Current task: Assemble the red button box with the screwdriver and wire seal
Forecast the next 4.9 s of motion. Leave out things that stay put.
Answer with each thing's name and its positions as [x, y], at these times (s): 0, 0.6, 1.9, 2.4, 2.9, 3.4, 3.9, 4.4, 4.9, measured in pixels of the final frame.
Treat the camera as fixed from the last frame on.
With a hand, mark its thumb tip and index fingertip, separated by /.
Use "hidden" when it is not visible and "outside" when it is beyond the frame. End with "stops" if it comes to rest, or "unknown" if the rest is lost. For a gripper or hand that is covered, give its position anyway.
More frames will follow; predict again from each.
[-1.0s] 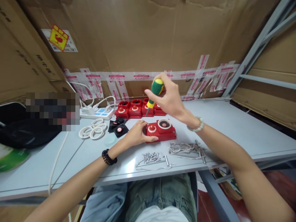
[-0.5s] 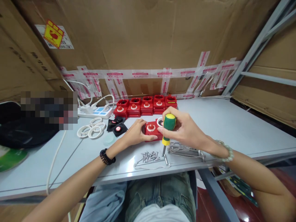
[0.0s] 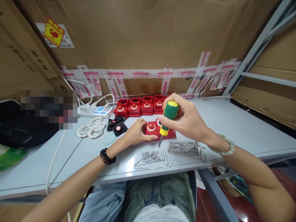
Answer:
green and yellow screwdriver: [167, 121] [159, 108] [149, 112] [145, 112] [145, 113] [147, 114] stops
small metal screw: [158, 148] [148, 133] hidden hidden hidden hidden hidden hidden hidden
left hand: [157, 137]/[150, 129] [157, 138]/[149, 129] [157, 137]/[153, 123] [156, 136]/[154, 120] [157, 137]/[154, 122] stops
right hand: [159, 120]/[165, 111] [151, 103]/[160, 98] [140, 109]/[140, 96] [138, 112]/[135, 99] [140, 117]/[133, 100] [143, 116]/[138, 103] [141, 112]/[139, 99] [141, 112]/[139, 98] [147, 115]/[137, 102]

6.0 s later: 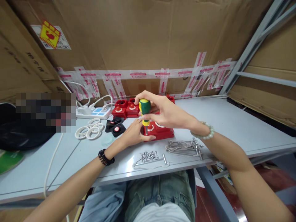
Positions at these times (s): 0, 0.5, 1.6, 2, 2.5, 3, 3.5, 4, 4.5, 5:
green and yellow screwdriver: [145, 114] [148, 110] [183, 133] [178, 135] [192, 104] [191, 94] [174, 117] [185, 109] [174, 106] [172, 107]
red button box with white ring: [159, 131] [158, 131] [147, 131] stops
wire seal with metal pin: hidden hidden hidden hidden [181, 121] [173, 105] [164, 121] [167, 131] stops
left hand: [155, 136]/[152, 121] [155, 136]/[151, 124] [152, 134]/[154, 122] [152, 134]/[154, 121] [156, 131]/[157, 121] [165, 125]/[164, 131] [144, 114]/[148, 112] [147, 121]/[147, 111] [149, 119]/[151, 111] [146, 117]/[149, 108]
right hand: [145, 117]/[135, 105] [144, 113]/[142, 99] [179, 139]/[178, 136] [180, 141]/[182, 140] [184, 109]/[186, 110] [185, 100]/[186, 101] [176, 120]/[178, 119] [175, 106]/[174, 106] [182, 92]/[183, 98] [180, 95]/[181, 100]

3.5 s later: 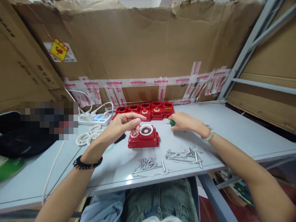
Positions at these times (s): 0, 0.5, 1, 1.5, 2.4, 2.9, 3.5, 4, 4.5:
green and yellow screwdriver: [173, 123] [181, 116] [171, 113] [170, 114] [171, 114] [171, 113] [174, 116] [181, 109] [177, 114]
wire seal with metal pin: [162, 128] [165, 138] stops
left hand: [142, 121]/[146, 118] [146, 127]/[145, 118] [148, 126]/[150, 118] [144, 124]/[147, 115] [145, 124]/[140, 120] [144, 123]/[139, 120] [144, 120]/[139, 118] [146, 119]/[144, 116] [147, 124]/[143, 118]
right hand: [175, 126]/[177, 125] [172, 113]/[171, 113] [178, 100]/[180, 106] [176, 103]/[178, 107] [178, 102]/[180, 106] [179, 102]/[181, 106] [177, 111]/[182, 112] [188, 98]/[192, 101] [180, 103]/[185, 105]

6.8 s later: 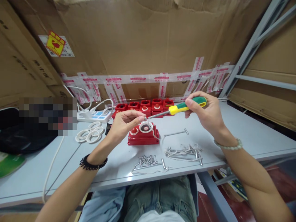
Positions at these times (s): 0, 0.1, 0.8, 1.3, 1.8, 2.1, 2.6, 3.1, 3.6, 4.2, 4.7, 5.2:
green and yellow screwdriver: [179, 108] [179, 107] [178, 109] [177, 109] [176, 112] [174, 108] [180, 103] [179, 106] [177, 111] [169, 121] [168, 126] [169, 126]
red button box with white ring: [143, 134] [143, 134] [143, 134] [143, 134] [143, 134] [143, 134] [141, 131] [134, 115] [137, 118] [139, 129] stops
left hand: [145, 118]/[144, 118] [145, 118]/[144, 117] [145, 117]/[145, 117] [144, 115]/[144, 115] [144, 115]/[144, 115] [142, 113]/[144, 111] [145, 139]/[147, 121] [139, 127]/[133, 105] [141, 130]/[139, 111] [146, 135]/[145, 117] [151, 136]/[153, 131] [151, 136]/[151, 134]
right hand: [184, 101]/[187, 103] [186, 99]/[188, 102] [182, 102]/[188, 103] [181, 106]/[187, 104] [178, 116]/[182, 109] [178, 109]/[182, 104] [186, 100]/[187, 99] [183, 104]/[185, 102] [177, 110]/[181, 107] [172, 118]/[175, 118] [172, 119]/[178, 123] [171, 120]/[178, 121]

